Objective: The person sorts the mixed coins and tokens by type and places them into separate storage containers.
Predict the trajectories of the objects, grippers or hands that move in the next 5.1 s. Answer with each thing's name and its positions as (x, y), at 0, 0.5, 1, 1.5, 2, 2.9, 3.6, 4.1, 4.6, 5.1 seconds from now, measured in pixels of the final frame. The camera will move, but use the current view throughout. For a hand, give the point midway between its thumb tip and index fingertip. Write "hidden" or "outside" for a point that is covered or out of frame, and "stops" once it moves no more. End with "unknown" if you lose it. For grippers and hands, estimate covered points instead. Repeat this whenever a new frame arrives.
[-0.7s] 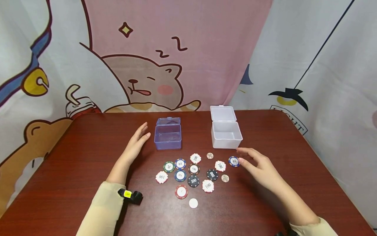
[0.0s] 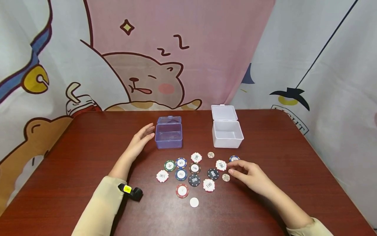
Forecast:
silver coin: (226, 178) (226, 178) (226, 177) (225, 178) (226, 179) (226, 177) (216, 170) (209, 160) (201, 149) (194, 142)
right hand: (233, 169) (230, 177) (230, 178) (229, 178) (231, 178) (232, 176) (223, 169) (215, 159) (208, 149) (201, 141)

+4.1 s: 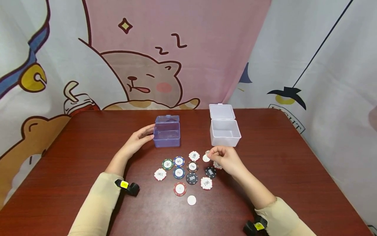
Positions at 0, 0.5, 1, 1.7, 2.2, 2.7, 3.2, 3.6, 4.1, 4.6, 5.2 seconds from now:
silver coin: (206, 158) (199, 148) (191, 140) (182, 135) (178, 130) (174, 130) (174, 131) (173, 136) (173, 143) stops
right hand: (212, 157) (206, 147) (199, 139) (188, 134) (184, 129) (180, 129) (179, 130) (180, 130) (182, 129) (188, 132) (196, 138)

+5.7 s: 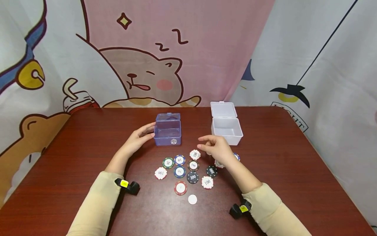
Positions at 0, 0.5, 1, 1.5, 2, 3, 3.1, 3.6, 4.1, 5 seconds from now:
silver coin: (210, 152) (210, 152) (210, 152) (209, 152) (210, 152) (211, 153) (211, 153) (210, 154) (209, 152) (201, 146)
right hand: (202, 143) (210, 149) (213, 151) (213, 152) (213, 152) (215, 154) (215, 154) (216, 153) (215, 152) (208, 146)

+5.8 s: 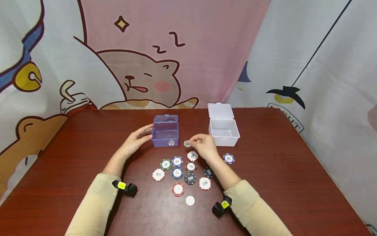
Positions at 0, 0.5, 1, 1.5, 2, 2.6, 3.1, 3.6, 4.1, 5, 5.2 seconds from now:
silver coin: (187, 144) (184, 141) (180, 135) (176, 129) (171, 128) (171, 129) (164, 138) stops
right hand: (193, 143) (190, 139) (186, 133) (183, 128) (178, 127) (177, 128) (178, 127) (180, 128) (180, 140) (181, 164) (181, 171)

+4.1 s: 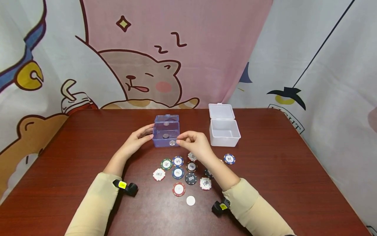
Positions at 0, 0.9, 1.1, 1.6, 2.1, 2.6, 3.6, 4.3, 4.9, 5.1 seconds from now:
silver coin: (191, 201) (191, 201) (191, 201) (191, 201) (191, 201) (190, 201) (190, 201) (189, 197) (188, 180) (188, 174)
right hand: (181, 140) (181, 164) (182, 171) (186, 185) (191, 198) (194, 203) (194, 204) (194, 196) (193, 180) (194, 172)

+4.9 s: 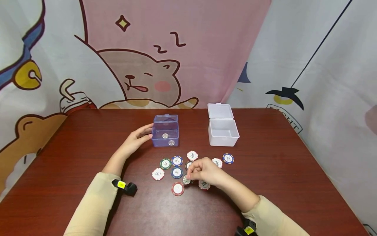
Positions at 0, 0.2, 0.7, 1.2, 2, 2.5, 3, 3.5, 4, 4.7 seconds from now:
silver coin: (187, 180) (187, 173) (184, 162) (183, 150) (178, 133) (176, 129) (174, 127) (172, 127) (170, 133) (166, 141)
right hand: (192, 179) (193, 172) (190, 160) (189, 149) (184, 132) (182, 128) (179, 126) stops

